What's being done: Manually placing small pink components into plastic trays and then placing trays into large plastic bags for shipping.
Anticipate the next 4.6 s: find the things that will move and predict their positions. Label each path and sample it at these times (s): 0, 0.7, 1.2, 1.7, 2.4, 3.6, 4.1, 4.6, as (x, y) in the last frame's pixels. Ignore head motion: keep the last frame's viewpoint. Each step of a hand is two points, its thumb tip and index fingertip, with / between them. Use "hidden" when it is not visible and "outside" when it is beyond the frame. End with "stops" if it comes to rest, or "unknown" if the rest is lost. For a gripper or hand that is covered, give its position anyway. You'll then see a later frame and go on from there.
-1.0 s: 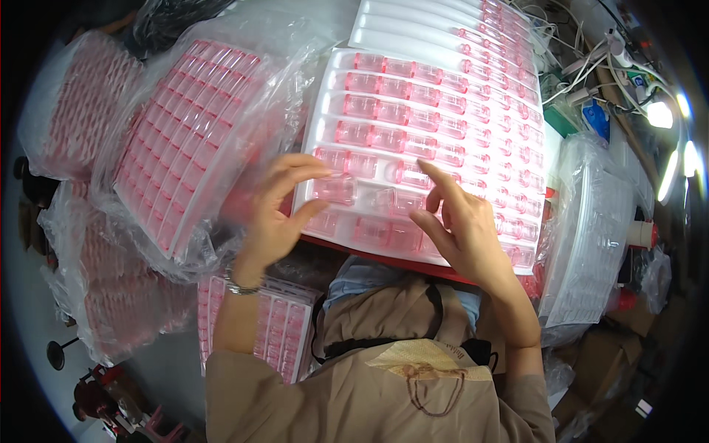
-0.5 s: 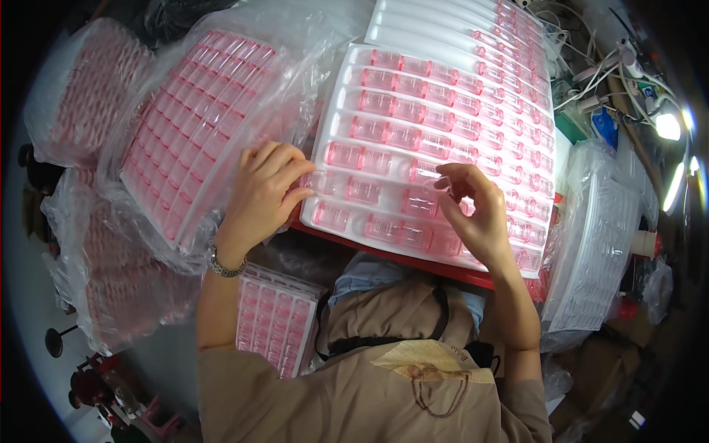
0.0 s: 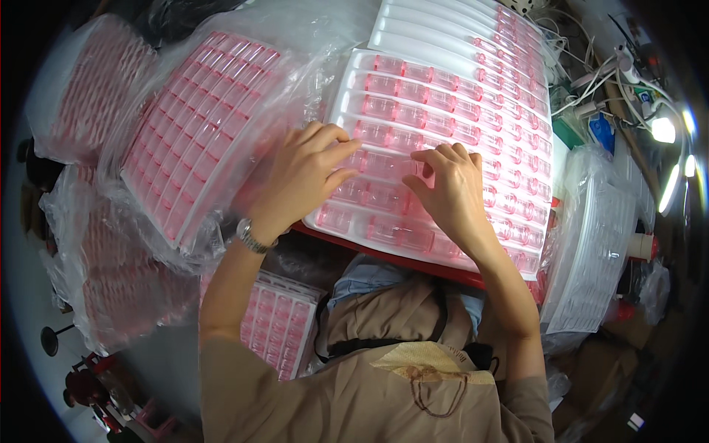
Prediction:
pink translucent cap: (334, 186) (342, 187) (351, 189) (351, 189) (351, 189) (345, 190) (355, 194) (355, 194)
pink translucent cap: (354, 159) (374, 165) stops
pink translucent cap: (384, 165) (407, 172) stops
small clear plastic piece: hidden hidden (596, 215) (465, 215) hidden hidden hidden hidden
left hand: (347, 170)/(351, 146) (352, 172)/(362, 151) (421, 228)/(428, 199) (456, 231)/(461, 200) (338, 206)/(338, 181) (342, 204)/(337, 183) (332, 233)/(330, 211) (180, 193)/(163, 174)
right hand: (411, 179)/(418, 162) (600, 217)/(611, 210) (590, 223)/(606, 218) (472, 235)/(487, 199) (591, 228)/(593, 227) (483, 228)/(489, 198) (517, 213)/(520, 194) (415, 103)/(403, 87)

